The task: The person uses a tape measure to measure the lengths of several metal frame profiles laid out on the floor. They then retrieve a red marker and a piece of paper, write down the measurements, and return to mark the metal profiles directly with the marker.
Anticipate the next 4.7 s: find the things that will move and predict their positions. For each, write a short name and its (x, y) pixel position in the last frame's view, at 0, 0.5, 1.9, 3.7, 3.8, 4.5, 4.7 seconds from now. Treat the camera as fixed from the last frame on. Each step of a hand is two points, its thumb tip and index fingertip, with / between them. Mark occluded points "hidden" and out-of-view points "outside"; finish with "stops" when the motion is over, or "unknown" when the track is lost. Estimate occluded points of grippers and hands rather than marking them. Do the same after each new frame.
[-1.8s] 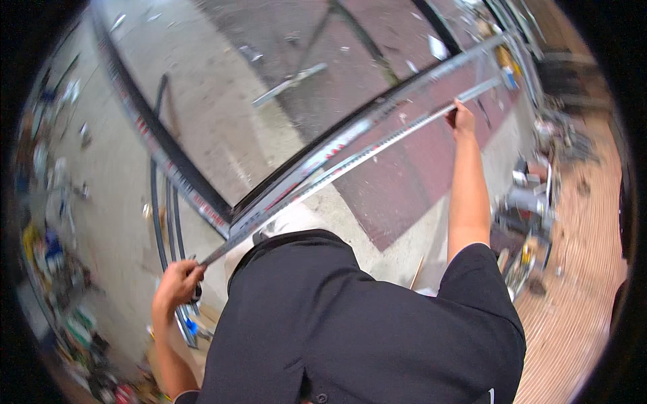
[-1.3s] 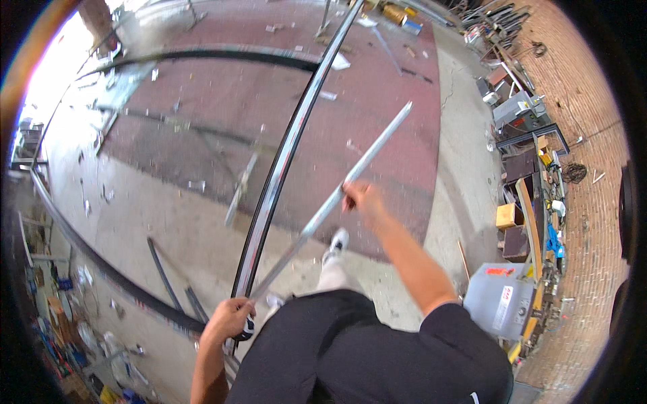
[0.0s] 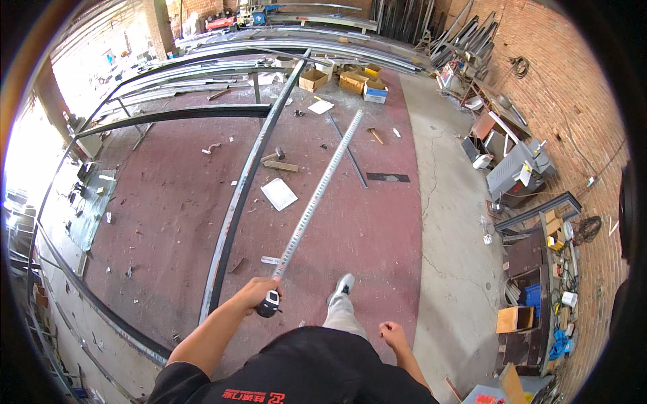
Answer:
tape measure: (268, 303) (277, 219) (273, 123) (264, 147) (263, 147) (260, 141) (261, 140)
long black strip: (289, 55) (289, 55) (289, 55) (328, 75) (329, 79) (311, 104) (306, 103)
left hand: (278, 279)/(281, 295) (275, 199)/(283, 210) (266, 126)/(272, 133) (261, 142)/(266, 150) (261, 141)/(265, 150) (257, 137)/(264, 145) (258, 135)/(264, 144)
right hand: (380, 324)/(378, 326) (339, 185)/(340, 188) (268, 103)/(272, 109) (334, 102)/(337, 106) (334, 106)/(338, 110) (315, 117)/(320, 121) (311, 108)/(314, 110)

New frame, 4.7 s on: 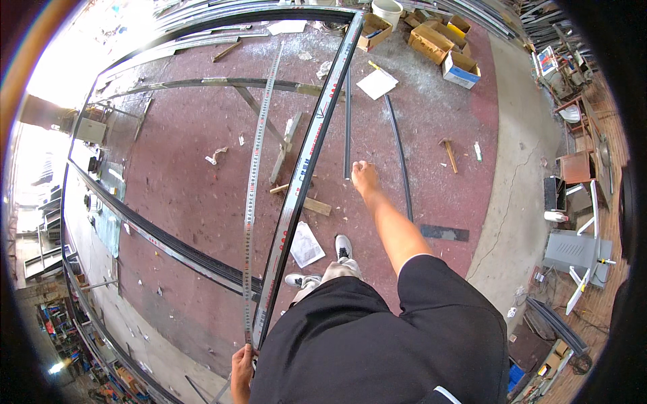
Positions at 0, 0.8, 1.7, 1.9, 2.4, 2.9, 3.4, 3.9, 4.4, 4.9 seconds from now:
tape measure: (252, 362) (259, 349) (264, 350) (272, 349) (278, 347) (281, 346) (279, 349) (272, 343) (278, 356) (267, 363)
long black strip: (348, 121) hidden (310, 115) stops
left hand: (247, 344)/(258, 355) (260, 327)/(269, 337) (259, 327)/(265, 338) (261, 325)/(268, 332) (259, 323)/(265, 330) (260, 322)/(266, 329) (265, 326)/(272, 334) (258, 321)/(272, 328) (258, 338)/(274, 342) (247, 346)/(264, 350)
right hand: (354, 164)/(359, 162) (280, 180)/(289, 199) (306, 147)/(322, 150) (314, 137)/(324, 141) (315, 134)/(324, 140) (315, 134)/(324, 139) (311, 139)/(318, 143) (269, 272)/(267, 265) (221, 267)/(219, 263) (314, 187)/(314, 189)

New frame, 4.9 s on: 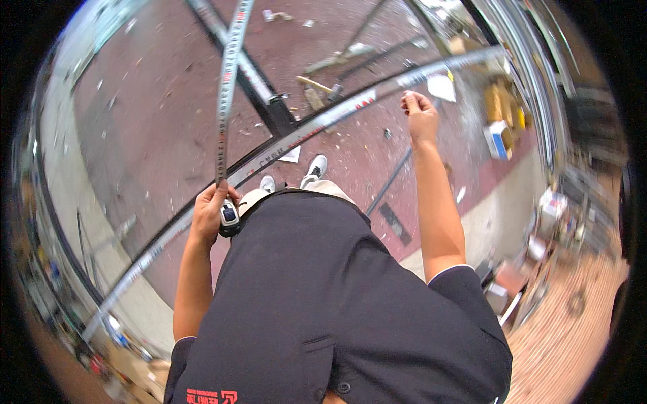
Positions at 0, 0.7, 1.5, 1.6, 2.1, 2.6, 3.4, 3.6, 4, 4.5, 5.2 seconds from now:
tape measure: (228, 217) (266, 228) (320, 250) (325, 245) (385, 306) (400, 327) (406, 352) (407, 357) hidden hidden hidden
left hand: (222, 180)/(234, 198) (304, 215)/(294, 224) (330, 262)/(329, 252) (335, 257)/(334, 247) (386, 313)/(386, 306) (399, 332)/(400, 327) (394, 351)/(394, 349) (404, 360)/(404, 358) (394, 355)/(396, 351) unknown
right hand: (408, 95)/(404, 96) (288, 308)/(287, 308) (280, 354)/(279, 353) (279, 355)/(277, 354) (286, 357)/(284, 356) (296, 360)/(294, 358) outside outside outside outside outside

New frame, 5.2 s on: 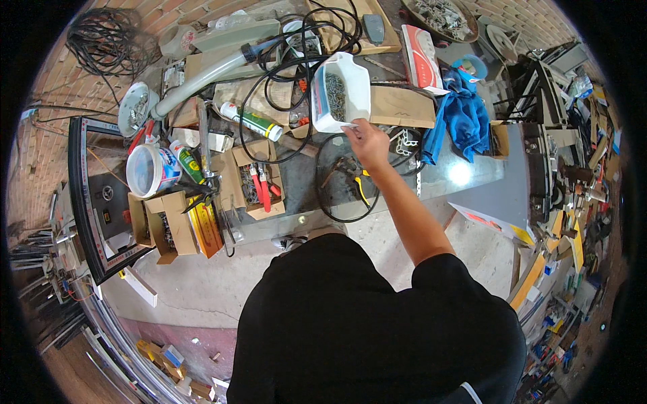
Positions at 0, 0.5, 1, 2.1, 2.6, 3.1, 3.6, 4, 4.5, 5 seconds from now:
tape measure: hidden hidden hidden hidden hidden (240, 310) (232, 295) hidden hidden hidden
red marker: (264, 188) (264, 188) (264, 188) (264, 188) (262, 183) (237, 239) (212, 270) (229, 192) (211, 281) (220, 296)
right hand: (343, 128)/(354, 124) (346, 130)/(351, 123) (393, 155)/(394, 150) (276, 196)/(278, 186) (280, 183)/(287, 178) (255, 247)/(259, 240) (224, 250)/(230, 260) (246, 163)/(245, 179) (237, 268)/(234, 256) (251, 279)/(248, 262)

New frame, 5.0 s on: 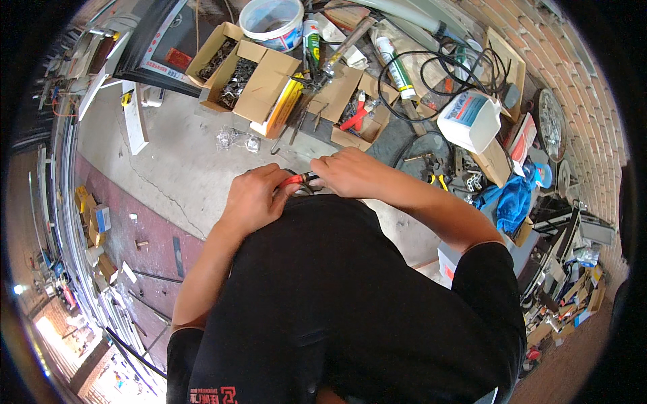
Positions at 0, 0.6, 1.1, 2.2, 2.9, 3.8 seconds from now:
tape measure: hidden hidden hidden (307, 189) (306, 185) (324, 180)
red marker: (305, 178) (312, 183) (305, 169) (339, 163) (511, 157) (487, 169)
left hand: (295, 187)/(286, 185) (294, 189)/(286, 187) (299, 177)/(290, 171) (326, 161)/(316, 161) (322, 166)/(318, 167) (342, 167)/(335, 166)
right hand: (316, 186)/(325, 169) (311, 196)/(321, 179) (316, 179)/(323, 163) (328, 173)/(340, 160) (503, 156)/(507, 157) (475, 164)/(478, 164)

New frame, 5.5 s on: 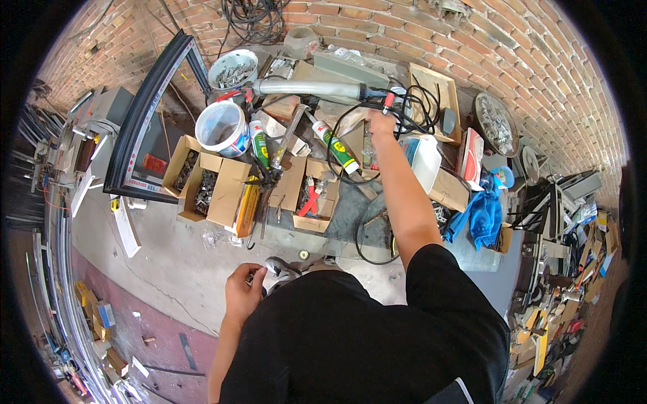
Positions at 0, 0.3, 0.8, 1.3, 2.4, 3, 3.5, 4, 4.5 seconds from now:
tape measure: (257, 285) (256, 285) (274, 272) (309, 252) (280, 247) (266, 263) (264, 263) (258, 254) hidden
red marker: (387, 105) (405, 80) (465, 137) (492, 156) (397, 142) (335, 167) (359, 160) (369, 161) (380, 174)
stained printed paper sheet: (344, 126) (358, 127) (408, 141) (418, 185) (307, 179) (274, 200) (276, 195) (266, 190) (199, 160)
left hand: (264, 271)/(260, 271) (262, 270)/(258, 270) (279, 259)/(275, 261) (326, 234)/(323, 226) (273, 215)/(279, 216) (255, 238)/(261, 239) (252, 236)/(258, 233) (245, 228)/(250, 226) (196, 229)/(199, 213)
right hand: (369, 110)/(370, 110) (385, 82)/(384, 84) (453, 145)/(451, 147) (472, 163)/(472, 161) (381, 168)/(379, 145) (324, 184)/(326, 175) (339, 176)/(342, 173) (349, 171)/(348, 167) (363, 182)/(360, 181)

